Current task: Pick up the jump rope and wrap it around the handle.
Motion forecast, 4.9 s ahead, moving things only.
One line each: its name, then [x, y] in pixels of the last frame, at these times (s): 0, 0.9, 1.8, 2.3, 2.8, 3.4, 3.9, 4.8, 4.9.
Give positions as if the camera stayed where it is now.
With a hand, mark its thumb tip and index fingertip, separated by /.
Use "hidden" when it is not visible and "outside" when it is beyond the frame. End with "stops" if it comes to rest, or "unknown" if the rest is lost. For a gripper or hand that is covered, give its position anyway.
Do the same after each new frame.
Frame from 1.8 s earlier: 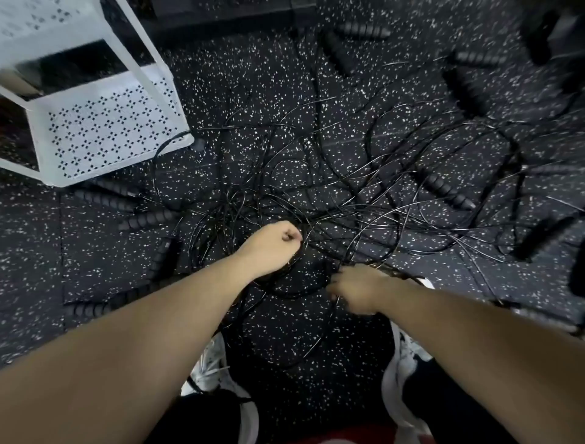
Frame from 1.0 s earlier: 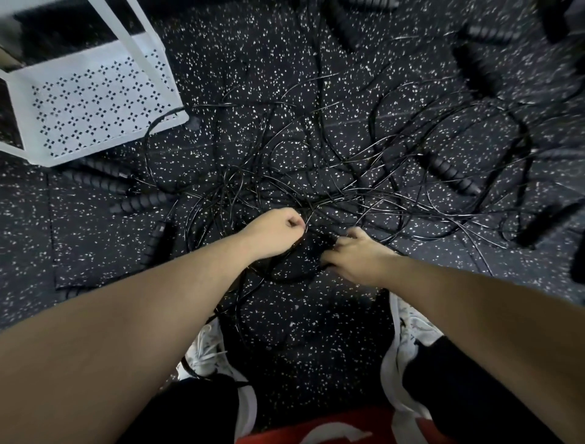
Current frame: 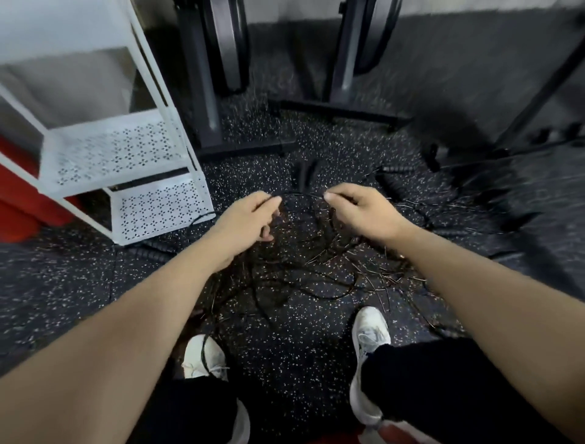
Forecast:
black jump rope with foam handles: [302, 233] [356, 240] [328, 234] [331, 238] [322, 248] [317, 256] [315, 269] [296, 251] [298, 250]
left hand: [277, 199]/[280, 215] [366, 265]/[364, 257] [311, 212]/[320, 202] [316, 234]/[326, 241] [308, 241]/[315, 239] [323, 262]/[310, 268] [311, 248]/[311, 254] [289, 188]/[291, 193] [284, 185]/[288, 191]
right hand: [325, 196]/[322, 200] [398, 189]/[379, 199] [344, 204]/[339, 223] [355, 199]/[346, 197] [336, 268]/[335, 247] [338, 254]/[335, 245] [335, 258]/[331, 234] [301, 272]/[290, 260] [297, 262]/[294, 269]

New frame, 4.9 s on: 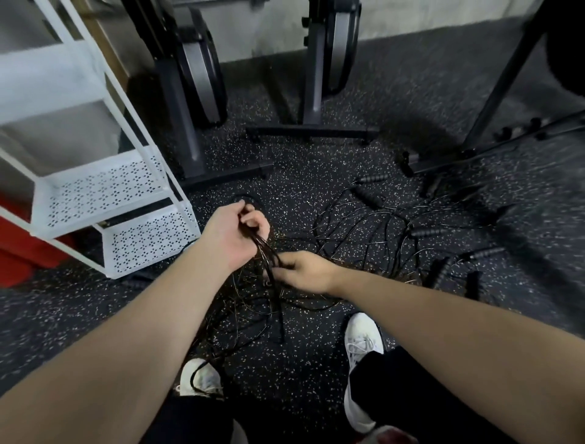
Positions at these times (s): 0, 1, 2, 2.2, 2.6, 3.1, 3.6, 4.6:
black jump rope with foam handles: [267, 261] [308, 278] [303, 304] [307, 306] [312, 284] [293, 254] [277, 243] [221, 200]
left hand: [249, 204]/[251, 208] [315, 279]/[314, 260] [293, 261]/[293, 258] [304, 260]/[303, 248] [322, 279]/[329, 281] [303, 267]/[302, 262] [270, 245]/[276, 238] [209, 194]/[233, 202]
right hand: [268, 272]/[266, 279] [340, 178]/[346, 200] [301, 247]/[290, 260] [296, 258]/[293, 262] [305, 240]/[297, 243] [313, 222]/[341, 195] [292, 237]/[304, 224] [252, 209]/[243, 202]

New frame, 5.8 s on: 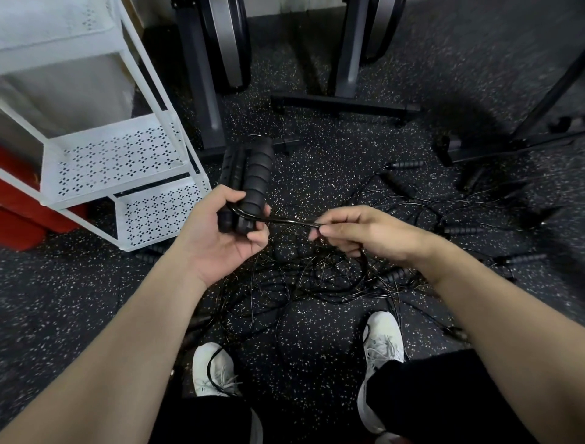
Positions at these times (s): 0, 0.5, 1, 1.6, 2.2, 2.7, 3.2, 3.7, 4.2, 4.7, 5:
black jump rope with foam handles: [247, 188] [309, 232] [326, 273] [290, 279] [281, 216] [287, 204] [279, 188] [283, 179] [235, 164] [297, 207] [312, 267]
left hand: [254, 200]/[269, 197] [298, 261]/[315, 254] [302, 303]/[304, 259] [296, 276]/[283, 249] [295, 244]/[295, 223] [296, 243]/[277, 177] [291, 214]/[285, 181] [273, 190]/[275, 189] [220, 173]/[237, 178] [269, 207]/[279, 223] [297, 244]/[303, 246]
right hand: [321, 228]/[310, 240] [319, 242]/[324, 243] [317, 241]/[322, 239] [268, 251]/[275, 252] [279, 234]/[294, 241] [285, 231]/[290, 232] [287, 210]/[291, 227] [277, 207]/[291, 207] [300, 217]/[291, 236] [299, 227]/[319, 230] [304, 236]/[315, 234]

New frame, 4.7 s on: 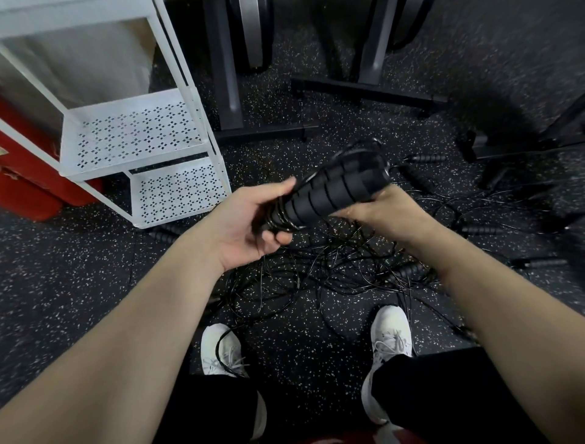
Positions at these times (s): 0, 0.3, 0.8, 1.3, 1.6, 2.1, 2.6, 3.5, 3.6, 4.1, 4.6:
black jump rope with foam handles: [324, 192] [337, 255] [326, 249] [302, 216] [307, 197] [300, 193] [282, 173] [326, 220] [329, 231] [322, 255] [310, 225]
left hand: [298, 190]/[305, 207] [324, 231]/[329, 233] [326, 239]/[324, 221] [304, 202]/[295, 200] [301, 185]/[292, 184] [292, 175]/[282, 180] [264, 167]/[279, 177] [315, 202]/[319, 216] [320, 210]/[321, 220] [334, 243]/[338, 218] [317, 207]/[322, 194]
right hand: [325, 213]/[344, 218] [329, 223]/[340, 222] [321, 214]/[332, 215] [321, 191]/[315, 202] [320, 189]/[328, 220] [300, 212]/[309, 229] [322, 204]/[317, 222] [356, 218]/[353, 221] [350, 212]/[346, 217] [320, 222]/[326, 217] [326, 193]/[331, 233]

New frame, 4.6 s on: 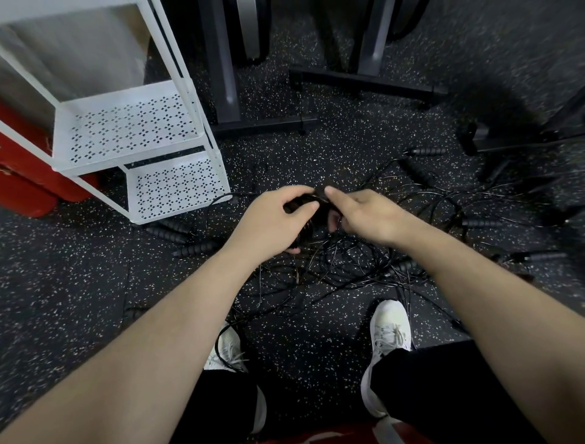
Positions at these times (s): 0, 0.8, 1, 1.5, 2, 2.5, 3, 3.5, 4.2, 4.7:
black jump rope with foam handles: [309, 220] [300, 204] [298, 202] [287, 181] [275, 163] [305, 186] [324, 259] [305, 248] [300, 196] [302, 188]
left hand: [316, 201]/[321, 187] [313, 183]/[312, 188] [308, 182]/[301, 183] [278, 169]/[291, 174] [262, 162]/[276, 168] [289, 181]/[300, 189] [326, 251]/[321, 238] [320, 229]/[324, 213] [297, 178]/[304, 168] [298, 157]/[316, 187]
right hand: [325, 187]/[330, 227] [305, 199]/[318, 218] [304, 193]/[324, 218] [311, 183]/[306, 206] [321, 187]/[326, 214] [327, 205]/[350, 219] [329, 222]/[334, 220] [314, 213]/[314, 216] [317, 184]/[324, 218] [316, 191]/[332, 216]

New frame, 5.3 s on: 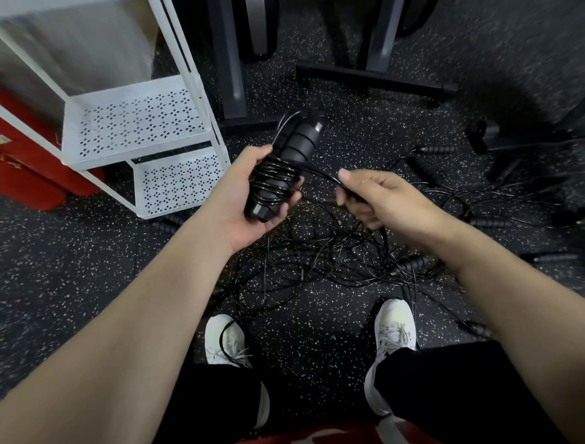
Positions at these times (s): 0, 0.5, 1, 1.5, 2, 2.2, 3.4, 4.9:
black jump rope with foam handles: [283, 168] [279, 159] [333, 233] [319, 261] [302, 214] [301, 209] [278, 185] [309, 259]
left hand: [278, 152]/[300, 169] [274, 146]/[303, 165] [336, 224]/[339, 207] [336, 241]/[332, 240] [302, 189]/[304, 202] [299, 184]/[305, 205] [273, 162]/[292, 172] [340, 246]/[328, 216]
right hand: [338, 172]/[338, 205] [351, 180]/[349, 202] [349, 209]/[348, 209] [321, 220]/[329, 219] [330, 183]/[322, 199] [325, 182]/[321, 202] [344, 181]/[339, 204] [316, 219]/[325, 218]

